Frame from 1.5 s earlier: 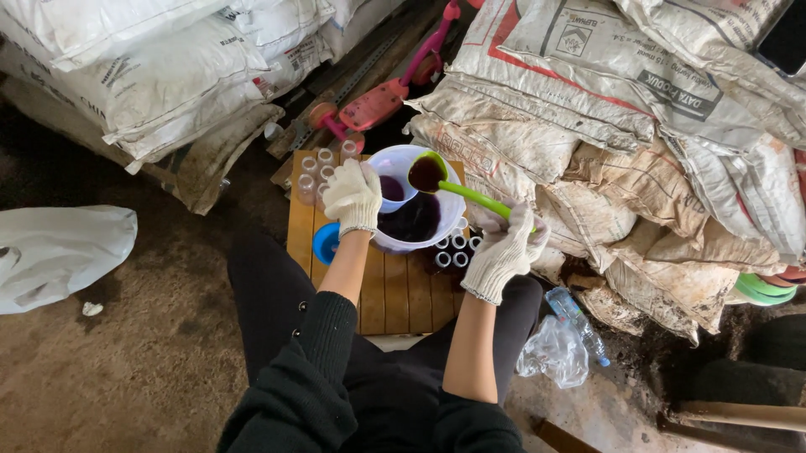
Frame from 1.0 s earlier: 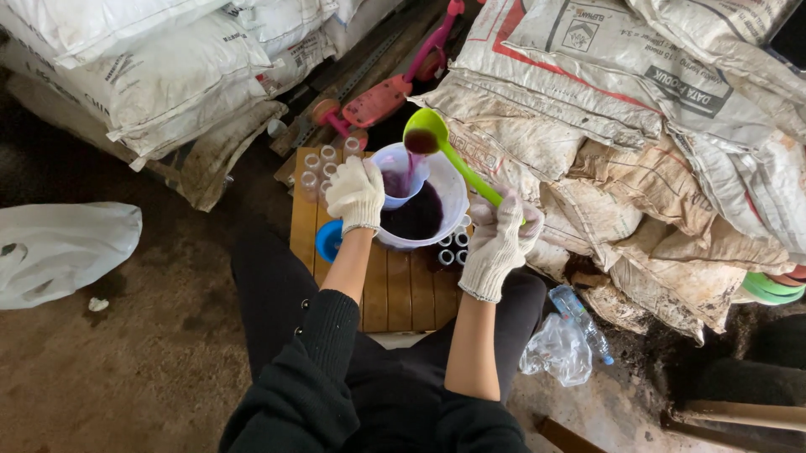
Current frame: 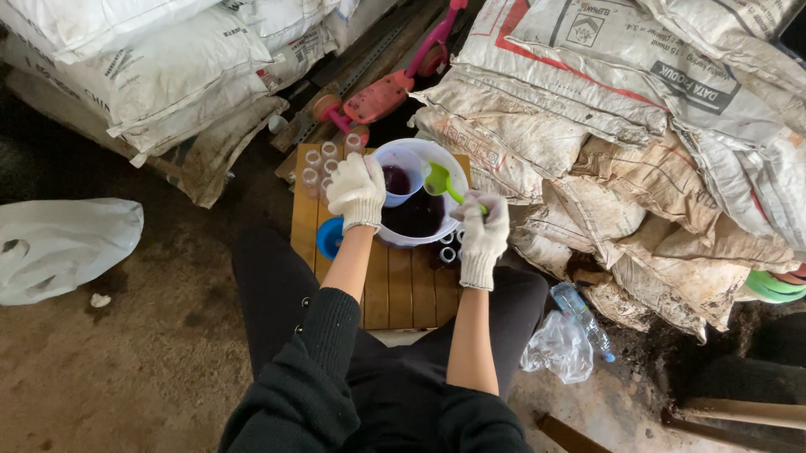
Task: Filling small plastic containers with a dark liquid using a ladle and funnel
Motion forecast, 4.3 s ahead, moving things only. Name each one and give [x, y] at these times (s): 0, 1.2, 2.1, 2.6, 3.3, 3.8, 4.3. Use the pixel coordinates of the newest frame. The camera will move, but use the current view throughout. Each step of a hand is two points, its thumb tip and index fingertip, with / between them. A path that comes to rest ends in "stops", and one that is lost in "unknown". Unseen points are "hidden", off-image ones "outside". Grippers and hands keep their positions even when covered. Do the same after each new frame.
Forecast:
green plastic ladle: [451, 190] [468, 192] [435, 202] [436, 225] [480, 170] [461, 183] [436, 216]
right hand: [469, 192]/[470, 198] [521, 202]/[524, 212] [441, 209]/[447, 205] [476, 212]/[474, 216] [520, 201]/[521, 200] [482, 201]/[479, 198] [452, 212]/[452, 214]

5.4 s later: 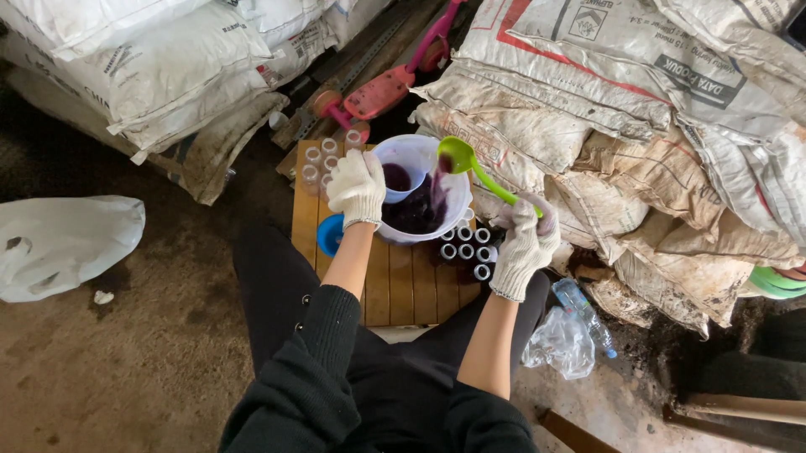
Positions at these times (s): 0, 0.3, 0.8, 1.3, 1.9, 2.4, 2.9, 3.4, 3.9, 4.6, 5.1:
green plastic ladle: [480, 174] [467, 183] [440, 204] [433, 216] [473, 181] [489, 167] [542, 159] [606, 166] [465, 222] [444, 212] [441, 198]
right hand: [526, 199]/[526, 199] [498, 196]/[496, 193] [454, 207]/[455, 205] [481, 205]/[478, 210] [510, 203]/[517, 194] [508, 214]/[520, 204] [564, 262]/[570, 268] [617, 322]/[619, 316] [458, 293]/[463, 293] [451, 258]/[454, 256] [454, 221]/[459, 213]

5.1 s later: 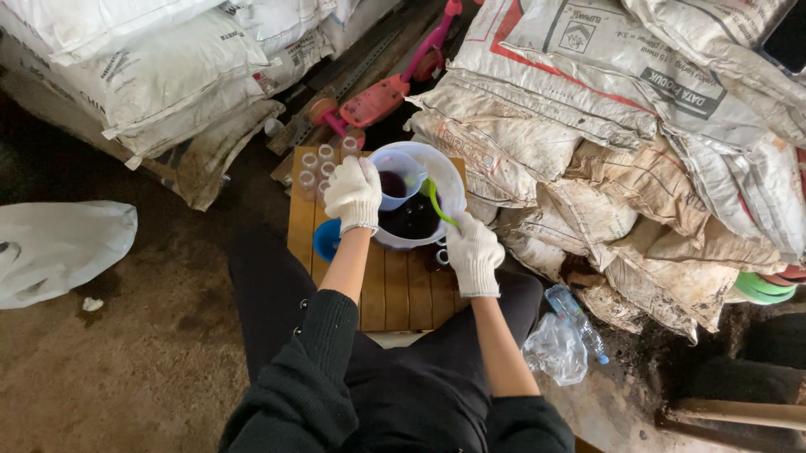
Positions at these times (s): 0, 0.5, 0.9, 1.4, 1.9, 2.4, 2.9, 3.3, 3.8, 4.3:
green plastic ladle: [436, 204] [422, 203] [421, 207] [421, 213] [428, 201] [426, 205] [427, 221] [442, 213] [448, 220] [462, 201]
right hand: [449, 226]/[453, 219] [428, 209]/[435, 202] [429, 203]/[434, 201] [428, 210]/[437, 211] [437, 205]/[436, 206] [445, 203]/[448, 210] [446, 209]/[448, 215] [456, 217]/[457, 224] [500, 220]/[508, 230] [526, 214]/[530, 227]

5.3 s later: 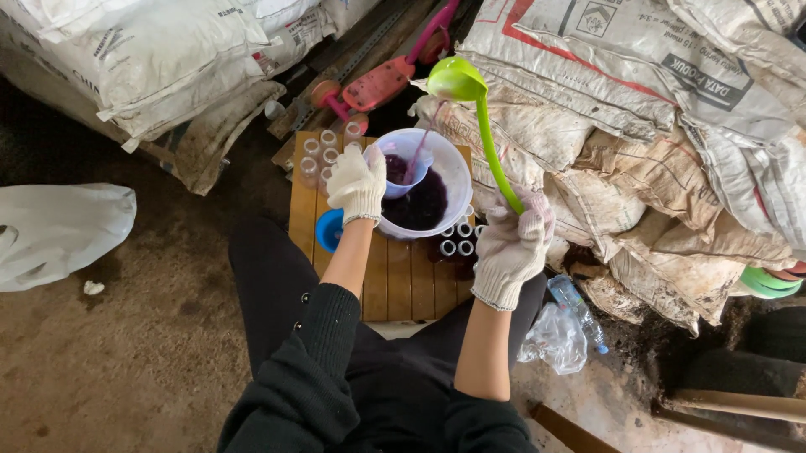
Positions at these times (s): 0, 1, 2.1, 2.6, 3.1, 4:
green plastic ladle: [484, 122] [435, 210] [447, 215] [464, 187] [458, 163] [472, 177]
right hand: [533, 199]/[531, 206] [449, 204]/[448, 198] [505, 205]/[511, 201] [526, 204]/[534, 213] [512, 206]/[524, 210] [504, 208]/[508, 207]

